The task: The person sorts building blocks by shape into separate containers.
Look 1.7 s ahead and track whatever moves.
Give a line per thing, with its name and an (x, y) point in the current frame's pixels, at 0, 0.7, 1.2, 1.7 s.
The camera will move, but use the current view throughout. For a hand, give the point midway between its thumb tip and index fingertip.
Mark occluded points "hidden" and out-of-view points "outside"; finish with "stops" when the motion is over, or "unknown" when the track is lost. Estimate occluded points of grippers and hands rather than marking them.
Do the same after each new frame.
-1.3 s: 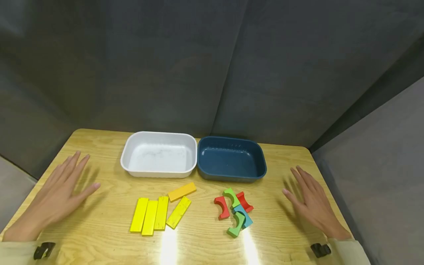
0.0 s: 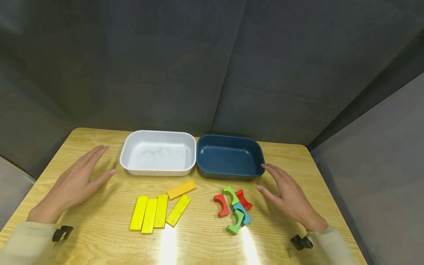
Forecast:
left hand: (120, 157) (130, 156) (135, 154) (138, 152)
right hand: (264, 175) (236, 180) (217, 184) (201, 190)

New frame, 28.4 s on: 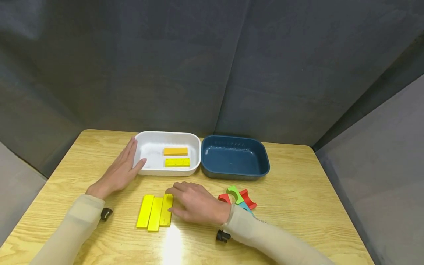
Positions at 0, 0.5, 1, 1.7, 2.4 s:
right hand: (176, 199) (174, 201) (171, 202) (171, 208) (171, 208)

